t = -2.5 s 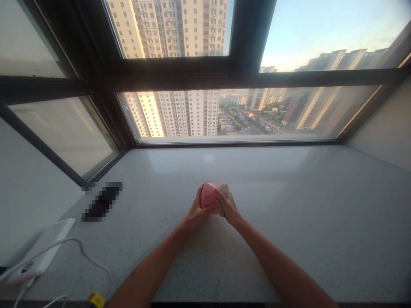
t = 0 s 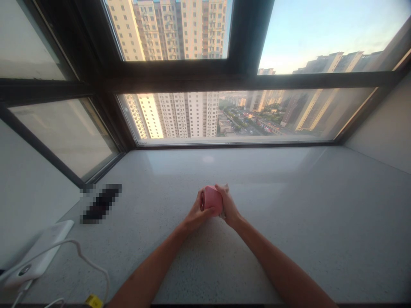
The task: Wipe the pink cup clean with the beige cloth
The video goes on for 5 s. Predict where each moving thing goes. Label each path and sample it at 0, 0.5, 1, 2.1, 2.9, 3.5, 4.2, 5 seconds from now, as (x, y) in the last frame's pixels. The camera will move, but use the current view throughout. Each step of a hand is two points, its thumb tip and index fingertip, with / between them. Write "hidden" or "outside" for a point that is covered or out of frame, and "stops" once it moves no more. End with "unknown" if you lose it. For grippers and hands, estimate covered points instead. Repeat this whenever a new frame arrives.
pink cup: (213, 200) (208, 200) (207, 202) (211, 208) (217, 216) (217, 214) (216, 214) (213, 207)
beige cloth: (223, 205) (218, 203) (218, 202) (223, 216) hidden hidden hidden (227, 197)
left hand: (215, 209)/(211, 189) (202, 199)/(215, 196) (201, 197)/(215, 197) (204, 198)/(208, 190) (225, 243)/(233, 217) (221, 234)/(227, 212) (221, 232)/(225, 209) (213, 212)/(210, 191)

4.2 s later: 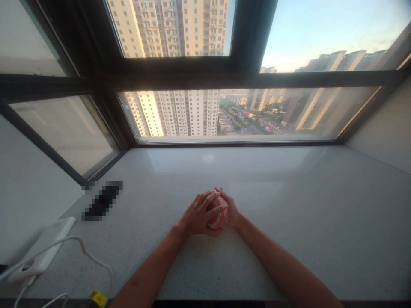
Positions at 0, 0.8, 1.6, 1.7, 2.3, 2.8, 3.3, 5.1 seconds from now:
pink cup: (217, 212) (214, 205) (203, 201) (203, 200) (198, 195) (201, 199) (203, 199) hidden
beige cloth: hidden (229, 195) (241, 183) (243, 181) (208, 200) (213, 204) (220, 191) (204, 203)
left hand: (222, 230)/(227, 207) (214, 210)/(212, 189) (194, 186)/(212, 190) (193, 185)/(210, 185) (189, 188)/(194, 179) (193, 191)/(203, 183) (196, 187)/(206, 186) (200, 194)/(201, 190)

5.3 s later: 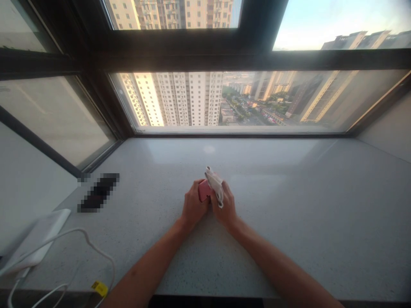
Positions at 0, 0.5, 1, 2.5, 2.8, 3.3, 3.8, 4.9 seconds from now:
beige cloth: (215, 185) (203, 193) hidden (219, 180) (203, 189) (205, 189) (215, 180) (205, 188)
right hand: (211, 193)/(209, 178) (205, 199)/(201, 185) unknown

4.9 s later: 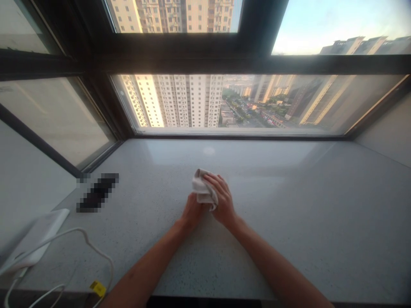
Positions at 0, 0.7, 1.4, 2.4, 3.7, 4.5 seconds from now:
beige cloth: (204, 189) (206, 194) (220, 184) (216, 182) (200, 193) hidden
right hand: (208, 194)/(203, 185) (208, 200)/(201, 190) (216, 189)/(209, 185) (216, 187)/(211, 180) (203, 199)/(199, 188) unknown

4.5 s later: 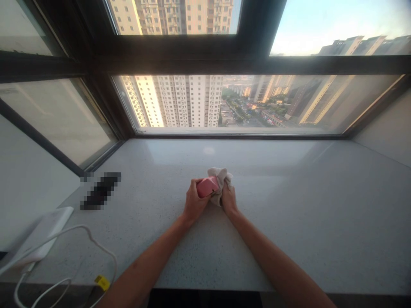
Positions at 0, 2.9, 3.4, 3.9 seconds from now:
beige cloth: hidden (200, 198) (202, 210) (196, 200)

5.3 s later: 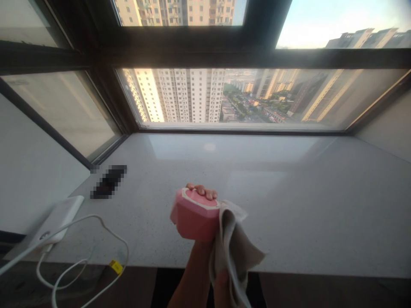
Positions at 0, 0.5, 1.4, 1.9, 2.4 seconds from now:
pink cup: hidden (208, 229) (206, 216) (206, 209) (209, 214)
beige cloth: hidden (248, 221) (217, 219) (228, 237) (233, 224)

